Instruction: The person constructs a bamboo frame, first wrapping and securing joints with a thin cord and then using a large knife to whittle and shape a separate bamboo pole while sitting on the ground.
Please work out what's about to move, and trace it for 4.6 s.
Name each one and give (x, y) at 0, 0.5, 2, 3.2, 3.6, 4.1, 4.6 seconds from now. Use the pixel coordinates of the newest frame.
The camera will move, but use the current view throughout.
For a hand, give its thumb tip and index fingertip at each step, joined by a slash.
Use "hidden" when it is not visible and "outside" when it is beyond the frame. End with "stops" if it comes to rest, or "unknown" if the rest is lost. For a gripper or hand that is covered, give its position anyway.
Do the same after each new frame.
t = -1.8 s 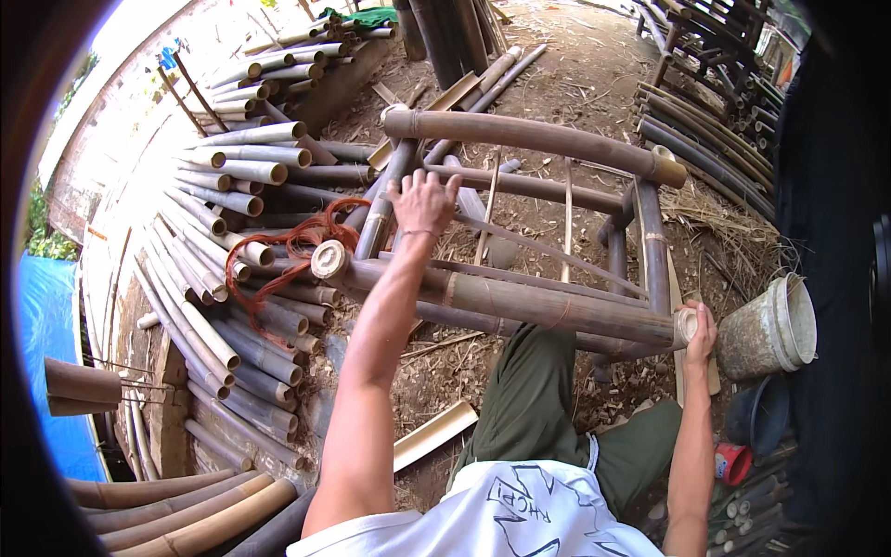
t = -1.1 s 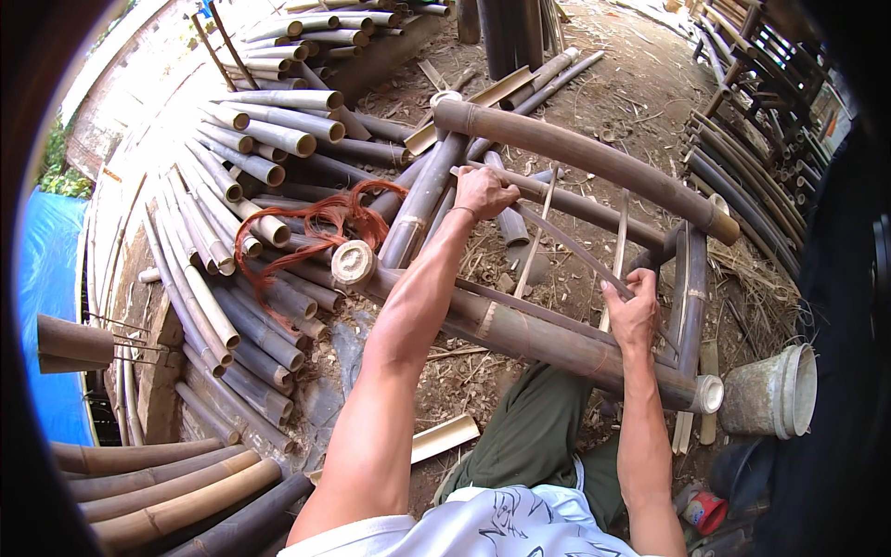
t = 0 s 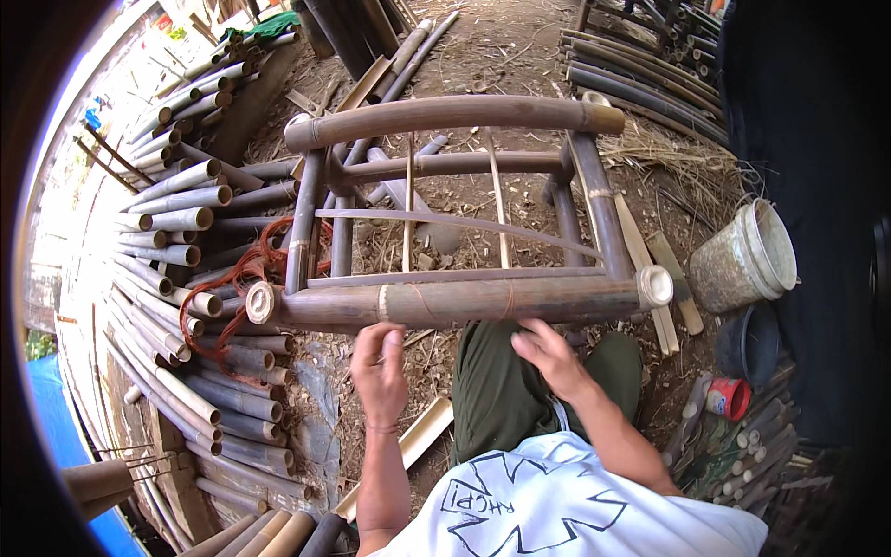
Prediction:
bamboo chair frame: (457, 216) (445, 212) (513, 243) stops
thin reddish cord: (510, 299) (486, 325) hidden (549, 300) stops
grey knit work glove: hidden hidden (671, 463) (631, 396) (586, 411) (581, 410) (579, 408)
left hand: (393, 333)/(399, 329) (474, 319)/(506, 283) (706, 423)/(704, 411) (650, 415)/(659, 394) (626, 418)/(630, 394) (597, 428)/(598, 412) (596, 430)/(603, 409)
right hand: (516, 340)/(515, 323) (506, 349)/(494, 343) (692, 508)/(681, 508) (693, 427)/(699, 404) (640, 435)/(641, 421) (676, 407)/(676, 407) (632, 410)/(638, 410)

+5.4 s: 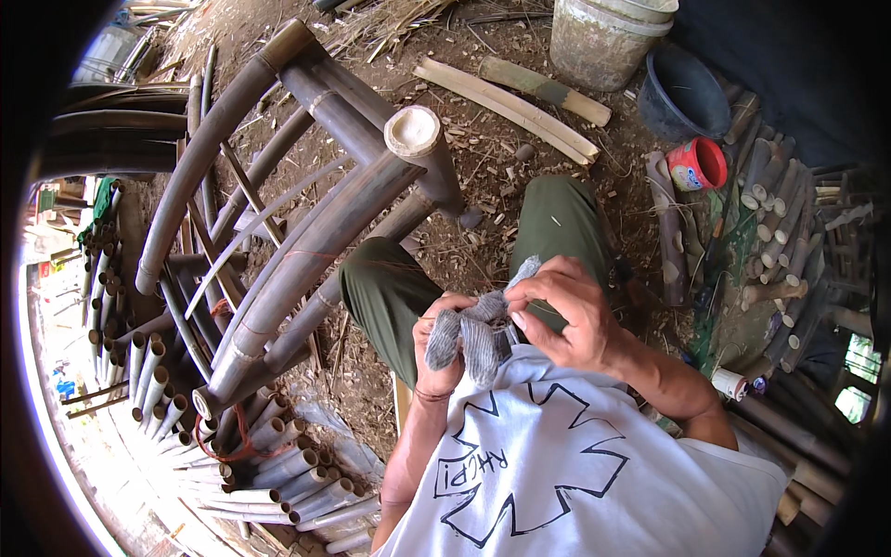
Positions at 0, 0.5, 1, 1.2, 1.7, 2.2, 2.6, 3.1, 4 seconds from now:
grey knit work glove: (480, 329) (491, 311) (489, 273) (483, 303) (523, 226) (519, 230) (516, 200) (557, 151) (555, 164)
left hand: (469, 325)/(474, 303) (475, 321)/(484, 306) (485, 277)/(497, 274) (457, 279)/(475, 284) (458, 291)/(476, 307) (504, 177)/(501, 169) (506, 146)/(499, 156) (573, 223)/(552, 203) (584, 239)/(576, 233)
right hand: (513, 321)/(512, 301) (520, 283)/(527, 277) (542, 247)/(531, 253) (574, 215)/(576, 262) (562, 204)/(557, 221) (554, 179)/(546, 147) (529, 179)/(520, 164) (584, 129)/(544, 96) (557, 134)/(542, 126)

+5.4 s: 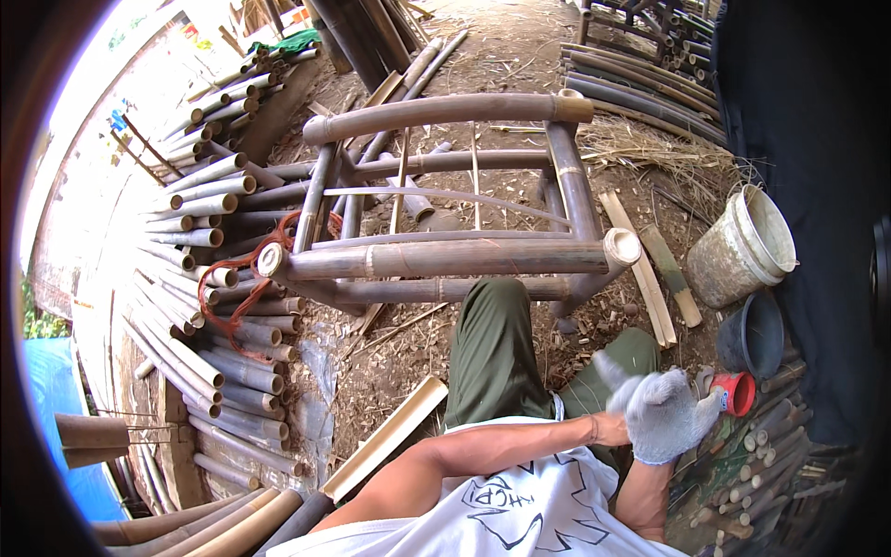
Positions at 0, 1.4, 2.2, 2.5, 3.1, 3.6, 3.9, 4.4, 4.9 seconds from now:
bamboo chair frame: (443, 202) (443, 202) (435, 198) (457, 186) (464, 196) (461, 197) (459, 196) (441, 184) (438, 203)
thin reddish cord: (487, 256) (495, 249) (557, 265) (586, 320) hidden hidden hidden (503, 259) (522, 244)
left hand: (647, 440)/(666, 415) (489, 237)/(499, 231) (466, 212)/(468, 216) (517, 202)/(509, 194) (579, 161)/(580, 170) (573, 169)/(573, 176) (578, 161)/(555, 168) (431, 233)/(436, 220) (482, 241)/(478, 251)
right hand: (713, 400)/(668, 340) (523, 242)/(528, 241) (713, 310)/(700, 310) (836, 442)/(844, 439) (555, 210)/(571, 213) (555, 207)/(566, 210) (556, 198)/(566, 194) (491, 299)/(520, 292) (534, 221)/(548, 226)

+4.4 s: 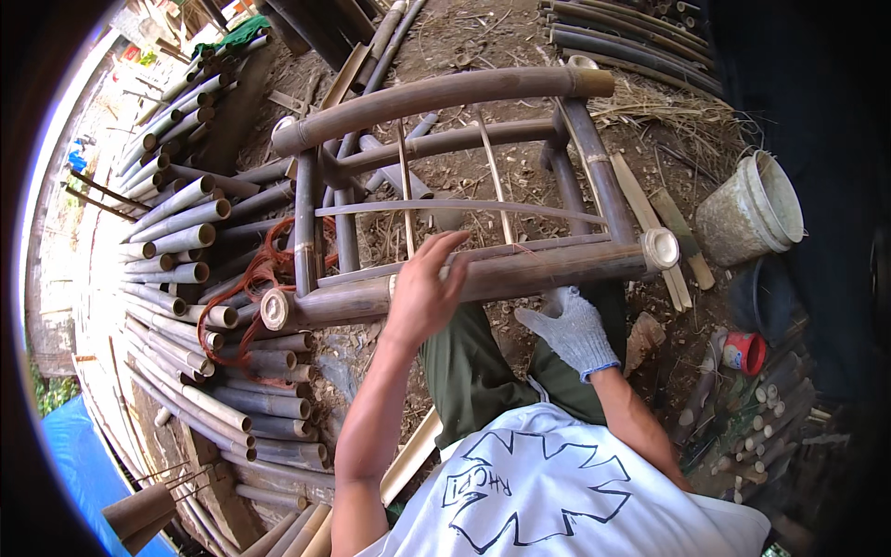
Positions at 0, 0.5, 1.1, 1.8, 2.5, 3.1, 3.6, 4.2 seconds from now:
bamboo chair frame: (457, 195) (446, 204) (446, 201) (446, 201) (446, 201) (446, 201) (432, 206) (432, 203)
thin reddish cord: (529, 262) (551, 249) (555, 278) hidden hidden hidden hidden hidden
thin reddish cord: hidden hidden (428, 289) (435, 320) (391, 261) (446, 230) (426, 256) (416, 267)
left hand: (456, 258)/(457, 238) (506, 247)/(499, 253) (409, 292)/(376, 280) (460, 350)/(450, 325) (314, 194)/(324, 192) (397, 251)/(374, 212) (394, 262)/(392, 268) (409, 253)/(412, 246)
right hand: (529, 317)/(554, 299) (576, 238)/(589, 240) (620, 317)/(607, 309) (430, 323)/(408, 298) (403, 285)/(406, 283) (526, 244)/(529, 234) (483, 171)/(493, 170) (445, 249)/(450, 249)

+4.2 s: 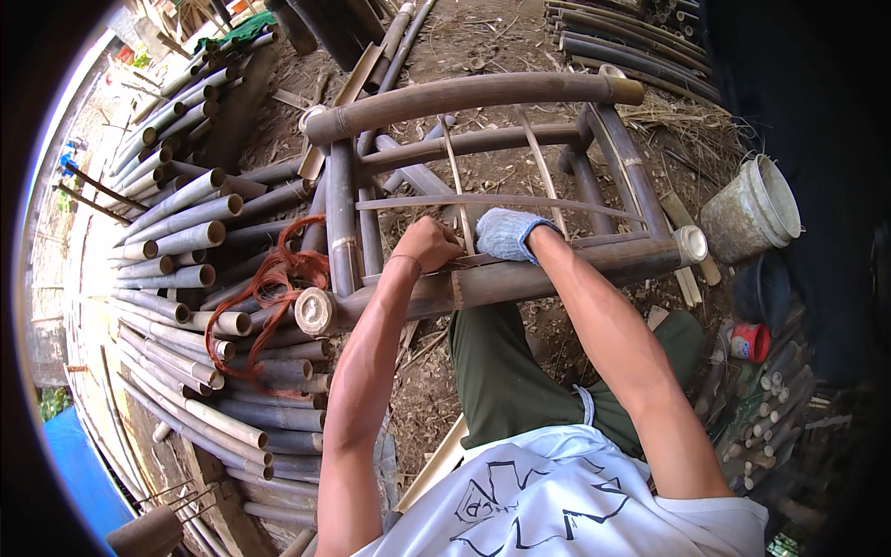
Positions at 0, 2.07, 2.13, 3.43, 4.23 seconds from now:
thin dark bamboo slat: (501, 199) (501, 199) (501, 199) (492, 200) (497, 232)
thin reddish cord: hidden (660, 253) (636, 261) hidden (581, 249)
thin reddish cord: (464, 262) (481, 289) stops
left hand: (457, 247)/(458, 241) (587, 328)/(550, 254) (560, 346)/(530, 318) (450, 191)/(428, 207) (464, 251)/(428, 229)
right hand: (492, 244)/(495, 245) (755, 213)/(729, 211) (714, 160)/(693, 157) (539, 211)/(566, 204) (581, 191)/(591, 185)

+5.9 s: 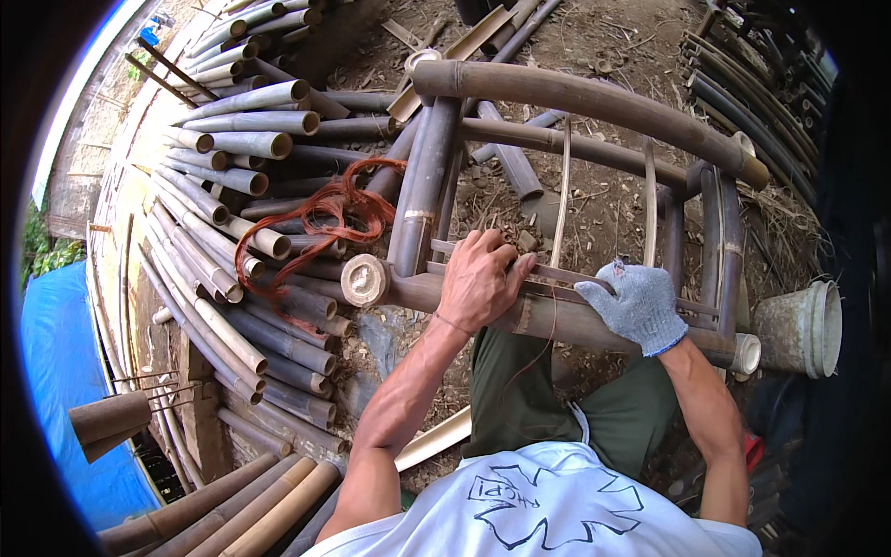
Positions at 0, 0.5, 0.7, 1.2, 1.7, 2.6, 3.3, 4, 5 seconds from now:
thin dark bamboo slat: (568, 276) (571, 264) (573, 269) (639, 274) (553, 262) (587, 282) (665, 290) (628, 284) (553, 264)
large knife: hidden hidden hidden hidden hidden hidden hidden (683, 435) (760, 292)
left hand: (532, 258)/(514, 255) (508, 336)/(485, 225) (506, 339)/(491, 227) (501, 312)/(473, 220) (521, 257)/(488, 245) (461, 310)/(463, 234) (615, 275)/(596, 252) (605, 274)/(583, 270) (632, 283)/(614, 277)
right hand: (583, 287)/(603, 285) (574, 219)/(589, 209) (572, 208)/(586, 204) (562, 213)/(588, 231) (553, 271)/(586, 270) (471, 281)/(478, 252) (674, 418)/(696, 406) (659, 462)/(661, 464) (754, 383)/(770, 345)

